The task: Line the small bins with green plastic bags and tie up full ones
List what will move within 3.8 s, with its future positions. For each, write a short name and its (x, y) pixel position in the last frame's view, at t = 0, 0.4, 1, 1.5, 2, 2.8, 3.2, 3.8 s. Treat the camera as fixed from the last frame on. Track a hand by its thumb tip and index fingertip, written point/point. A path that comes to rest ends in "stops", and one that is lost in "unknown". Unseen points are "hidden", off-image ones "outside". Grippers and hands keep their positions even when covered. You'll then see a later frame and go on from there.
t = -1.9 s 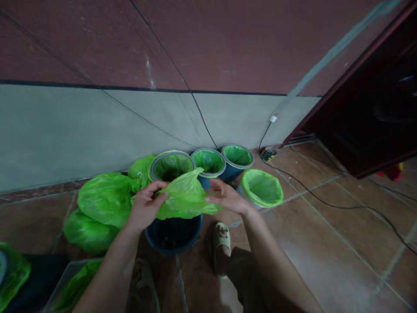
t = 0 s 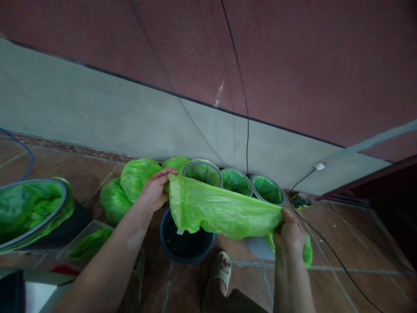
green plastic bin bag: (223, 211) (224, 209) (224, 199) (216, 198) (218, 204) (218, 202) (217, 202) (214, 206)
left hand: (176, 176)/(176, 174) (173, 179)/(177, 175) (176, 171)/(178, 168) (173, 172)/(170, 165) (177, 178)/(175, 170) (175, 177)/(174, 176) (173, 175)/(172, 174) (204, 188)/(204, 185)
right hand: (282, 210)/(285, 213) (284, 210)/(285, 209) (283, 210)/(283, 207) (282, 209)/(282, 207) (283, 207)/(284, 207) (285, 209)/(285, 208) (284, 207)/(286, 212) (247, 201)/(248, 193)

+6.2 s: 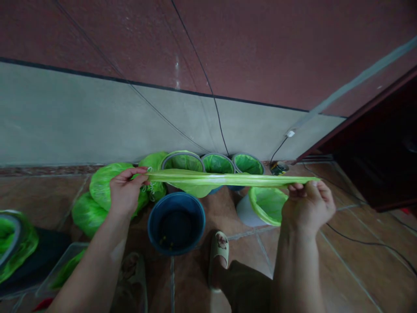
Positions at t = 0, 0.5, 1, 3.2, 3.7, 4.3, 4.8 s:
green plastic bin bag: (215, 182) (196, 190) (174, 194) (172, 182) (167, 177) (178, 179) (181, 179)
left hand: (148, 175)/(146, 174) (120, 171)/(120, 165) (125, 165)/(118, 161) (137, 171)/(136, 162) unknown
right hand: (308, 180)/(313, 184) (242, 210)/(244, 215) (191, 259)/(182, 250) (240, 183)/(241, 175) (245, 177)/(245, 175) (258, 174)/(257, 179) (256, 174)/(254, 174)

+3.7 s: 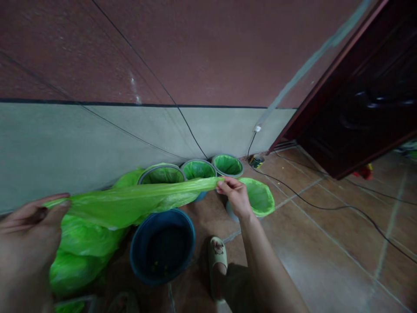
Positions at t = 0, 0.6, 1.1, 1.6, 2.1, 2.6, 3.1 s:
green plastic bin bag: (137, 202) (148, 202) (153, 201) (153, 200) (165, 198) (173, 189) (190, 190)
right hand: (219, 182)/(219, 180) (230, 176)/(231, 181) (229, 176)/(228, 176) (232, 176)/(232, 178) (202, 187)/(205, 177) (170, 207)/(169, 206) (246, 170)/(244, 169)

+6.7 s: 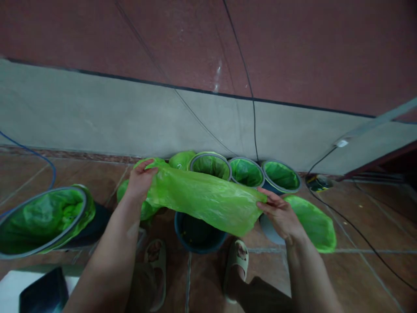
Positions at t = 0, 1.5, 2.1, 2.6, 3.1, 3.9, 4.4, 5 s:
green plastic bin bag: (207, 198) (216, 192) (211, 210) (223, 215) (204, 199) (211, 194) (205, 201) (180, 197)
left hand: (160, 168)/(156, 160) (166, 174)/(165, 172) (167, 169)/(165, 169) (182, 195)/(182, 178) unknown
right hand: (257, 202)/(258, 189) (281, 191)/(277, 191) (282, 189)/(279, 192) (287, 191)/(284, 194) (268, 205)/(271, 189) (272, 205)/(270, 197) (262, 210)/(258, 214) (242, 215)/(242, 220)

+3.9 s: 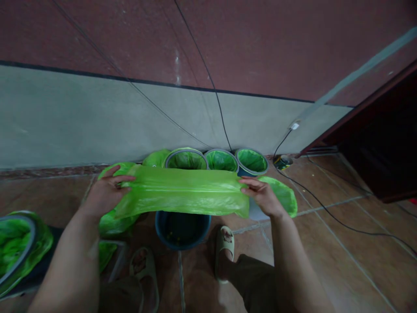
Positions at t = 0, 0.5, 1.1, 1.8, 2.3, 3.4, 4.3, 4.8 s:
green plastic bin bag: (186, 191) (181, 199) (156, 200) (190, 223) (194, 221) (190, 226) (188, 219) (187, 218)
left hand: (130, 188)/(133, 185) (126, 185)/(127, 186) (106, 177)/(98, 177) (193, 210)/(193, 213) (175, 206)/(179, 209) (163, 200)/(169, 200) (188, 202)/(184, 200) (165, 203)/(164, 206)
right hand: (242, 190)/(240, 183) (235, 197)/(232, 200) (220, 205)/(220, 209) (193, 231)/(193, 208) (205, 230)/(200, 218) (204, 222)/(204, 224) (192, 203)/(195, 205) (210, 206)/(208, 211)

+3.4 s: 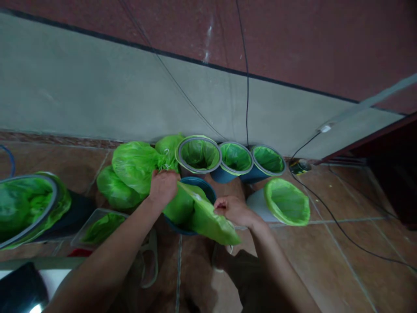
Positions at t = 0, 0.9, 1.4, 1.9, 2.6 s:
green plastic bin bag: (199, 214) (197, 206) (195, 205) (188, 208) (184, 213)
left hand: (174, 183)/(180, 184) (200, 190)/(195, 187) (175, 186)/(174, 190) (167, 191)/(165, 185) (178, 189)/(176, 191)
right hand: (213, 212)/(213, 214) (204, 191)/(206, 194) (218, 198)/(216, 202) (215, 195)/(216, 184) (204, 188)/(201, 189)

